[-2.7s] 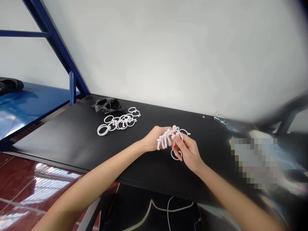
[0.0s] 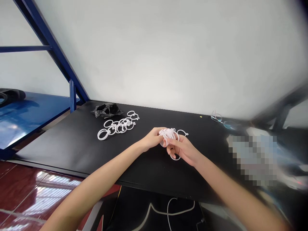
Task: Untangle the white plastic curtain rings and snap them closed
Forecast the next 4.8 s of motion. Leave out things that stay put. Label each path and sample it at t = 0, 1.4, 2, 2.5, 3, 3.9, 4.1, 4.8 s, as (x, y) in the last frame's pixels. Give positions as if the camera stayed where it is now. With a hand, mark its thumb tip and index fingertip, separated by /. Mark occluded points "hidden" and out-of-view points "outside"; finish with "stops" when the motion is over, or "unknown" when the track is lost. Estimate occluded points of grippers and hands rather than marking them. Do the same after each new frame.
large bunch of white curtain rings: (168, 135) (124, 128) hidden hidden hidden hidden hidden hidden
small bunch of white curtain rings: hidden (182, 150) (179, 147) (175, 139) (171, 135) (175, 143) (179, 145) (172, 145)
left hand: (168, 140)/(173, 139) (119, 129)/(125, 122) (173, 151)/(176, 152) (168, 135)/(167, 126) (171, 128)/(170, 126) (176, 135)/(184, 137) (175, 134)/(186, 141) (171, 142)/(176, 139)
right hand: (166, 139)/(164, 143) (182, 136)/(185, 139) (185, 144)/(186, 145) (182, 140)/(184, 137) (176, 138)/(175, 135) (181, 135)/(173, 134) (181, 139)/(173, 137) (170, 146)/(170, 144)

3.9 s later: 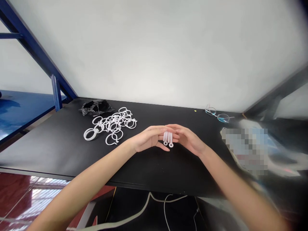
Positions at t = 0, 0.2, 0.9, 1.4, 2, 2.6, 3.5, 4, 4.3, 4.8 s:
pile of white curtain rings: (112, 124) (112, 124) (112, 124) (112, 124) (112, 124) (112, 124) (117, 121) (142, 125) (155, 127) (159, 131)
small bunch of white curtain rings: (168, 139) (172, 141) (165, 141) (164, 134) (164, 142) (162, 138) (161, 131) (165, 132) (173, 132) (176, 136)
white curtain ring: (111, 139) (111, 139) (111, 139) (111, 139) (111, 139) (111, 139) (111, 139) (134, 144) (145, 150) (145, 150)
left hand: (168, 130)/(177, 132) (166, 129)/(179, 136) (164, 138)/(170, 134) (167, 145)/(168, 144) (168, 145)/(167, 142) (168, 138)/(168, 144) (113, 124)/(114, 115) (147, 136)/(148, 121) (149, 117)/(147, 109) (156, 126)/(154, 118)
right hand: (174, 130)/(166, 129) (174, 134)/(166, 133) (162, 143)/(163, 140) (161, 145)/(161, 137) (160, 145)/(157, 149) (162, 144)/(166, 156) (164, 130)/(161, 131) (163, 135)/(164, 130) (171, 129)/(171, 126) (174, 127)/(174, 125)

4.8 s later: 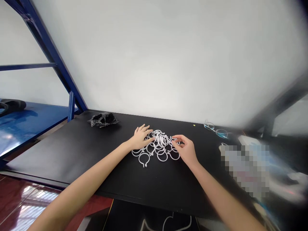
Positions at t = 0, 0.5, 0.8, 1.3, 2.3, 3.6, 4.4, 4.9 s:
white curtain ring: hidden hidden (166, 139) (158, 143) (156, 148) (124, 132) (122, 135) (122, 135)
white curtain ring: hidden hidden hidden hidden hidden (157, 157) (159, 146) (159, 148)
left hand: (155, 138)/(154, 131) (150, 133)/(152, 132) (156, 138)/(158, 138) (158, 137)/(159, 145) (162, 151)/(161, 149) (134, 129)/(129, 128) (167, 152)/(165, 141) (163, 152)/(170, 142)
right hand: (173, 141)/(172, 138) (167, 144)/(166, 148) (171, 138)/(171, 141) (165, 148)/(163, 143) (162, 153)/(160, 151) (155, 161)/(153, 161) (166, 142)/(165, 143) (164, 147)/(164, 143)

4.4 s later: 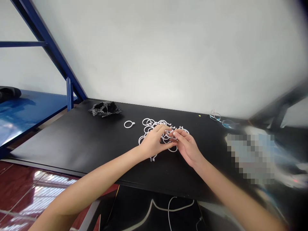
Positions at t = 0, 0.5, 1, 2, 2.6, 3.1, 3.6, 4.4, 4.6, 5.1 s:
white curtain ring: (168, 136) (168, 138) (168, 138) (164, 139) (133, 123) (133, 125) stops
white curtain ring: (152, 152) (152, 152) (152, 152) (152, 152) (152, 152) (156, 151) (165, 140) (163, 140) (163, 142) (132, 119)
left hand: (175, 143)/(173, 131) (170, 142)/(179, 132) (169, 139)/(176, 131) (167, 136)/(166, 142) (139, 119)/(136, 122) (151, 119)/(151, 122) (170, 140)/(169, 141) (164, 138)/(162, 144) (164, 140)/(160, 146) (138, 119)/(134, 120)
right hand: (175, 132)/(173, 133) (172, 137)/(172, 134) (173, 138)/(171, 136) (169, 143)/(166, 145) (160, 160)/(160, 163) (158, 156)/(157, 161) (166, 143)/(167, 146) (168, 144)/(166, 144) (167, 145)/(165, 145) (170, 139)/(168, 138)

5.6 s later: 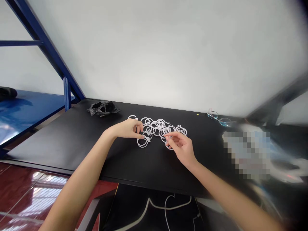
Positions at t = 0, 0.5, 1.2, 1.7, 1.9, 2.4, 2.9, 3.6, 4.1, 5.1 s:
white curtain ring: (142, 141) (144, 138) (157, 141) (159, 138) (160, 142) (143, 126) (132, 123) stops
white curtain ring: hidden (146, 141) (146, 141) (146, 141) (146, 141) (146, 141) (152, 148) (161, 139) (160, 144) (134, 123)
left hand: (145, 138)/(141, 134) (145, 137)/(145, 135) (159, 137)/(160, 137) (164, 134)/(167, 131) (163, 138)/(161, 144) (152, 123)/(150, 126) (139, 120)/(137, 123) (164, 133)/(161, 141) (167, 149)/(164, 142) (141, 122)/(133, 124)
right hand: (167, 138)/(165, 138) (167, 137)/(166, 138) (163, 142)/(163, 141) (166, 141)/(163, 140) (165, 143)/(162, 144) (160, 148)/(158, 138) (154, 156)/(151, 155) (168, 139)/(167, 133) (164, 148)/(164, 147) (154, 153)/(147, 146)

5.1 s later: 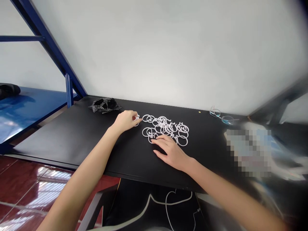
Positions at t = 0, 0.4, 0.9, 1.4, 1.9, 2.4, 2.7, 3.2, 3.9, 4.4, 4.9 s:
white curtain ring: (136, 120) (134, 126) (135, 127) (135, 127) (135, 127) (135, 127) (135, 127) (135, 127) (135, 128) hidden hidden
white curtain ring: (154, 139) (159, 140) (161, 137) (161, 137) (161, 138) (165, 139) (162, 139) (138, 116) (137, 118) hidden hidden
white curtain ring: (147, 132) (147, 132) (147, 132) (147, 132) (147, 132) (147, 132) (147, 132) (147, 132) (151, 138) (152, 136) (154, 131)
left hand: (142, 119)/(135, 121) (143, 117)/(134, 120) (167, 128)/(168, 135) (167, 132)/(162, 128) (168, 131)/(166, 135) (169, 137)/(164, 140) (165, 135)/(163, 145) (145, 115)/(140, 116) (144, 130)/(143, 114) (152, 131)/(152, 124) (160, 138)/(161, 132)
right hand: (155, 150)/(149, 142) (161, 143)/(159, 145) (166, 142)/(163, 142) (164, 141)/(165, 131) (169, 137)/(168, 135) (167, 139)/(167, 137) (166, 139)/(166, 141) (159, 141)/(155, 134) (158, 140)/(153, 140) (161, 138)/(155, 137) (161, 133)/(160, 133)

